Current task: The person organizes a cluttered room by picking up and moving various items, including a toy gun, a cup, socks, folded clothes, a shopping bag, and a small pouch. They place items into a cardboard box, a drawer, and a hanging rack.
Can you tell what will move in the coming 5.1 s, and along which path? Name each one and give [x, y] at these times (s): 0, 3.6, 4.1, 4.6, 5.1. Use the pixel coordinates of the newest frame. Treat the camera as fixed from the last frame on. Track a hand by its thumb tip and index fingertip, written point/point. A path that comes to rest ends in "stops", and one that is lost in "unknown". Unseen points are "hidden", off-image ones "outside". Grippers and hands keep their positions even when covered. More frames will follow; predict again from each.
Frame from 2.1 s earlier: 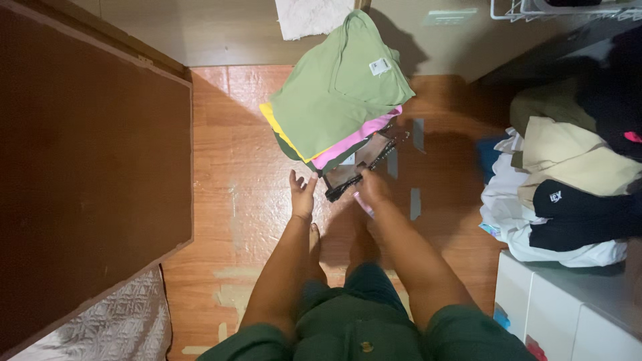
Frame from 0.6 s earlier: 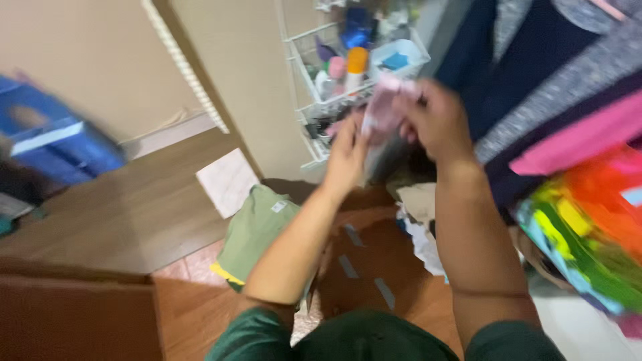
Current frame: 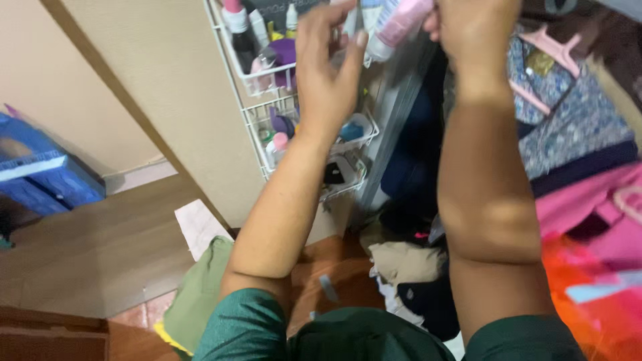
left hand: [361, 39]/[346, 17] [419, 88]/[431, 52] [565, 286]/[593, 259] outside unknown
right hand: outside [432, 51]/[440, 26] [602, 299]/outside outside unknown

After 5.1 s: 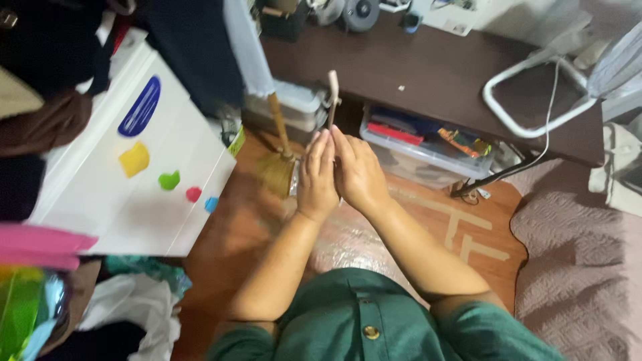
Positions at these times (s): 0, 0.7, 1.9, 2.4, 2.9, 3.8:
frosted plastic bag with label: hidden outside outside [357, 27] [361, 53] [373, 16]
black lantern with wire handle: [361, 12] [361, 12] outside outside outside outside
left hand: [333, 160]/[331, 136] [398, 67]/[394, 45] [356, 25]/[361, 19] [380, 38]/[384, 39] [332, 36]/[329, 33] outside
right hand: [338, 158]/[335, 127] [416, 84]/[423, 59] outside/[381, 9] outside outside outside

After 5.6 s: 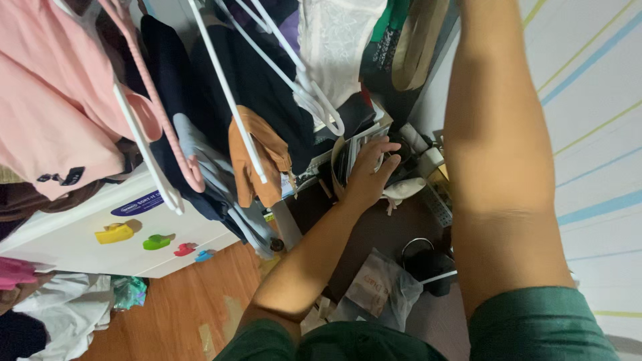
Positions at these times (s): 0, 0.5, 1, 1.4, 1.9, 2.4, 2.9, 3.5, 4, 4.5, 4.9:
black lantern with wire handle: [431, 271] [431, 271] [431, 271] [431, 271] [440, 291] outside [517, 352] stops
long-handled cream dustpan: [319, 313] [319, 313] [319, 313] hidden hidden hidden hidden [290, 315] [240, 324] [191, 323] [202, 325]
left hand: [396, 159]/[396, 147] [389, 166]/[391, 155] [362, 200]/[361, 192] [399, 264]/[392, 248] [421, 291]/[405, 270] outside [381, 281]/[380, 277] [271, 299]/[270, 294] [238, 315]/[243, 306] [175, 320]/[170, 313] [143, 305]/[140, 305]

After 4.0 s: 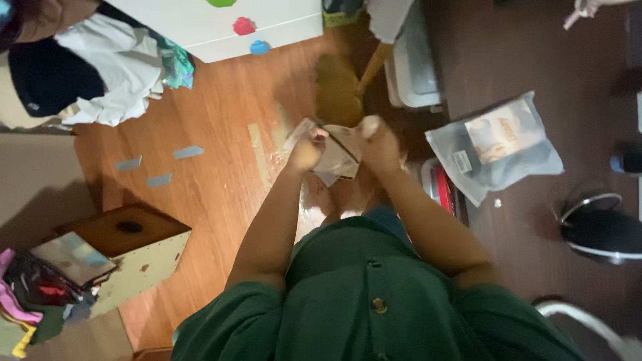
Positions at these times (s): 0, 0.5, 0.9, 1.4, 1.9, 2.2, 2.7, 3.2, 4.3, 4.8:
frosted plastic bag with label: [496, 146] [496, 146] [496, 146] [532, 156] [553, 178] [538, 181] [538, 181] [548, 167] outside outside
long-handled cream dustpan: [335, 152] [276, 141] [279, 147] [296, 158] [315, 140] [315, 140] hidden hidden hidden hidden
small round blue gadget: [628, 161] [628, 161] [628, 161] [628, 161] [628, 161] [628, 161] [628, 161] [628, 161] [627, 169] outside
left hand: [321, 145]/[326, 138] [259, 134]/[252, 126] [225, 111]/[220, 111] [235, 116]/[231, 116] [390, 110]/[388, 108] [517, 56]/[516, 43] outside [520, 66]/[521, 53] [598, 166]/[601, 157] outside
right hand: [352, 131]/[361, 129] [242, 149]/[248, 123] [332, 151]/[337, 138] [464, 143]/[471, 124] [528, 135]/[546, 124] [552, 101]/[556, 92] [560, 87]/[561, 87] [600, 150]/[600, 148] [630, 165]/outside outside

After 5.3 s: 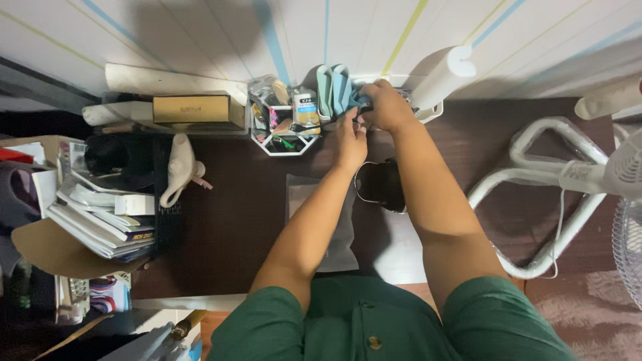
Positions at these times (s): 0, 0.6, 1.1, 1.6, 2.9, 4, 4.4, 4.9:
frosted plastic bag with label: [321, 221] [321, 221] [321, 229] [287, 250] [289, 253] [126, 307] outside outside
left hand: [362, 129]/[355, 110] [354, 140]/[347, 125] [297, 218]/[281, 214] [242, 227]/[251, 213] [266, 242]/[264, 245] [76, 318]/[77, 290] outside outside
right hand: [366, 121]/[363, 97] [403, 133]/[416, 108] [359, 237]/[352, 216] [327, 237]/[320, 227] [294, 282]/[269, 260] [172, 278]/[176, 255] outside outside

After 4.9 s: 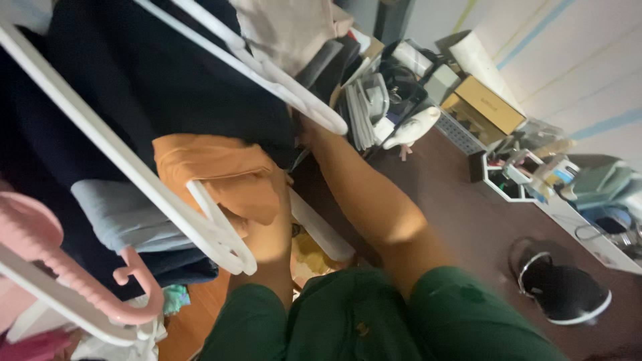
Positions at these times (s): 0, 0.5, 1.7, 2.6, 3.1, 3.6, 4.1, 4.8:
black lantern with wire handle: [568, 293] [568, 293] [487, 247] [414, 150] [397, 125] [437, 127] [437, 127] hidden
left hand: [265, 116]/[248, 97] [442, 199]/[453, 185] [461, 233]/[432, 215] [391, 135]/[386, 131] [384, 120]/[373, 115] [435, 227]/[438, 201] [462, 359]/[480, 345] outside
right hand: [283, 100]/[282, 93] [418, 194]/[420, 178] [490, 251]/[488, 233] [418, 167]/[420, 171] [393, 177]/[404, 171] [444, 302]/[482, 310] outside outside

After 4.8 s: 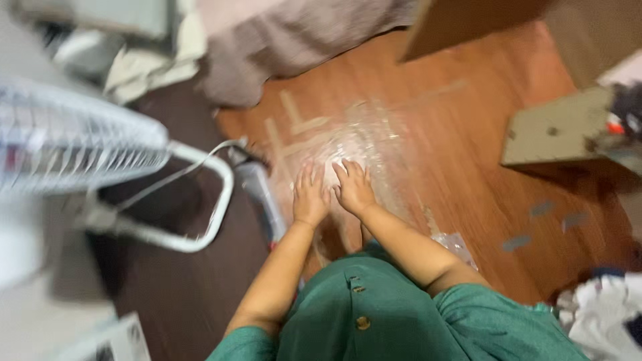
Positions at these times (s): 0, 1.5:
left hand: [326, 189]/[322, 164] [526, 123]/[524, 127]
right hand: [335, 187]/[335, 163] [534, 163]/[532, 163]

